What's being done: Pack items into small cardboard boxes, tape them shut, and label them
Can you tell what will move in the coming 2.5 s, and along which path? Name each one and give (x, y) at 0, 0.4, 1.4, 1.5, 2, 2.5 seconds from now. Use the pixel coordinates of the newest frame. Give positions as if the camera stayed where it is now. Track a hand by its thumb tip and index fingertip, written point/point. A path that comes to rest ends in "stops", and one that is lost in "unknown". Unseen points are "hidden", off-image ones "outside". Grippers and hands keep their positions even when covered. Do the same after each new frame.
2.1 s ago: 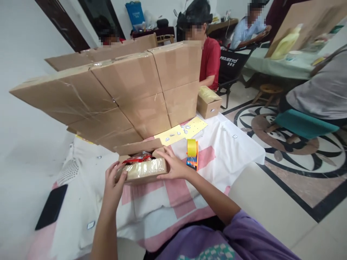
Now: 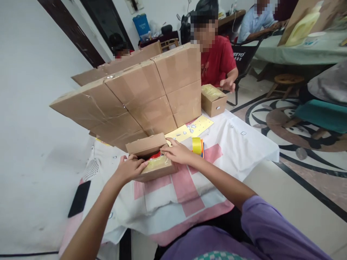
small cardboard box with glossy taped flaps: (152, 160) (147, 163) (150, 169) (149, 168) (148, 175) (148, 175)
orange and blue tape dispenser with yellow tape: (198, 147) (198, 147) (198, 156) (198, 155) (193, 172) (219, 154)
left hand: (147, 162)/(145, 166) (129, 164)/(134, 161) (154, 167)/(152, 157) (156, 170)/(154, 160) (190, 188)/(194, 189) (151, 181)/(155, 181)
right hand: (166, 153)/(161, 151) (161, 154)/(156, 148) (195, 150)/(199, 147) (193, 153)/(196, 149) (197, 165)/(191, 167) (233, 141)/(223, 145)

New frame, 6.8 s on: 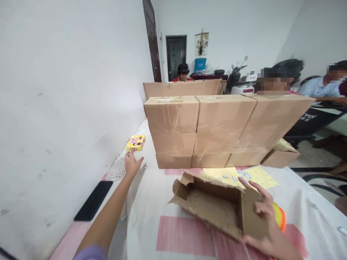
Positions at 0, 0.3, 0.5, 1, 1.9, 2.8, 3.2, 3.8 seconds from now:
orange and blue tape dispenser with yellow tape: (279, 217) (279, 217) (279, 217) (279, 217) (279, 217) (279, 217) (279, 217) (282, 232)
small cardboard box with torn corrugated flaps: (220, 207) (214, 201) (211, 198) (206, 226) (202, 225) (206, 211) (206, 212) (199, 208)
yellow snack box: (136, 143) (142, 134) (146, 135) outside (256, 252) (217, 213) (217, 213) hidden
left hand: (142, 158)/(135, 152) (144, 144)/(138, 140) (134, 146)/(132, 145) (195, 192)/(199, 198) (202, 224)/(200, 215) (177, 217)/(179, 192) (170, 216)/(171, 205) (200, 227)/(202, 208)

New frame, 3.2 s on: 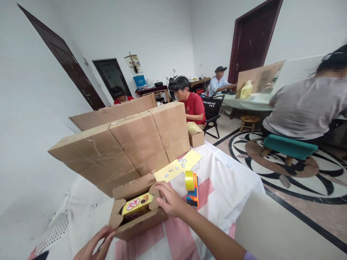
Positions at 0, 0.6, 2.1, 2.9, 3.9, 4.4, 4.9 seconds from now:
orange and blue tape dispenser with yellow tape: (192, 188) (191, 187) (195, 214) (191, 190) (186, 184) stops
left hand: (108, 233)/(111, 223) (143, 223)/(142, 207) (191, 258)/outside (129, 235)/(121, 232) (136, 224)/(133, 210) (132, 221)/(126, 209) (136, 222)/(137, 211)
right hand: (156, 200)/(152, 189) (187, 183)/(189, 176) (208, 198)/(203, 206) (195, 178)/(196, 187) (136, 213)/(138, 212) (143, 186)/(146, 191) (137, 197)/(140, 197)

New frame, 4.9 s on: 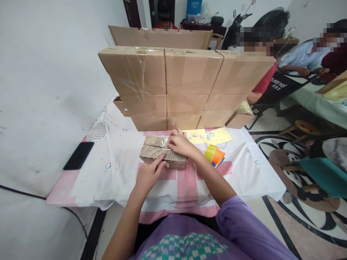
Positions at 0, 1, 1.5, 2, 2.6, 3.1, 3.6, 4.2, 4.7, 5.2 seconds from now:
left hand: (162, 162)/(162, 154) (160, 157)/(159, 154) (164, 148)/(162, 150) (163, 147)/(163, 152) (167, 159)/(169, 151) (159, 164)/(159, 159) (164, 159)/(161, 159) (161, 160)/(163, 156) (159, 160)/(153, 152) (157, 159)/(148, 152)
right hand: (167, 144)/(169, 146) (171, 146)/(170, 144) (172, 144)/(173, 142) (175, 141)/(173, 141) (181, 139)/(179, 139) (237, 140)/(236, 140) (227, 149)/(226, 149) stops

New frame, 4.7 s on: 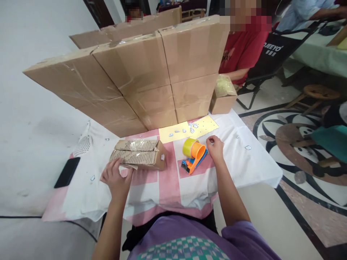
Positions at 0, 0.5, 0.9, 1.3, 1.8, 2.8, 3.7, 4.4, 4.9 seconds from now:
left hand: (131, 166)/(123, 159) (131, 165)/(120, 159) (130, 162)/(125, 147) (120, 175)/(108, 165) (128, 180)/(125, 173) (117, 160)/(113, 153) (120, 161)/(116, 154) stops
right hand: (208, 140)/(207, 140) (208, 140)/(208, 140) (208, 140)/(207, 141) (205, 131)/(202, 131) (199, 125)/(197, 126) (167, 159)/(164, 154) (164, 153)/(160, 151) (162, 156)/(161, 154) (160, 158)/(161, 155)

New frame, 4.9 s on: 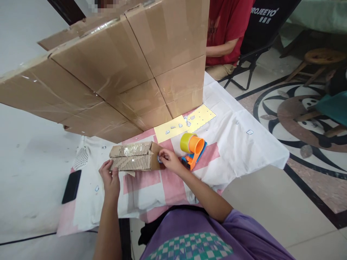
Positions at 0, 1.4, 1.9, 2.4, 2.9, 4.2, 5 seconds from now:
small cardboard box with torn corrugated flaps: (136, 157) (137, 155) (138, 156) (138, 155) (138, 154) (133, 156) (236, 92)
small blue-bordered label: (160, 159) (197, 119) stops
small blue-bordered label: hidden hidden hidden (201, 123) (161, 156) hidden hidden
left hand: (116, 168)/(112, 161) (116, 166)/(113, 160) (117, 167)/(113, 160) (117, 167)/(112, 160) (116, 167)/(113, 160) (113, 167)/(112, 161) (136, 169)/(134, 163)
right hand: (159, 158)/(159, 156) (200, 118)/(199, 119) (197, 116)/(200, 115) (199, 122)/(201, 118) (163, 156)/(160, 157) (144, 176)/(151, 139) (234, 99)/(261, 83)

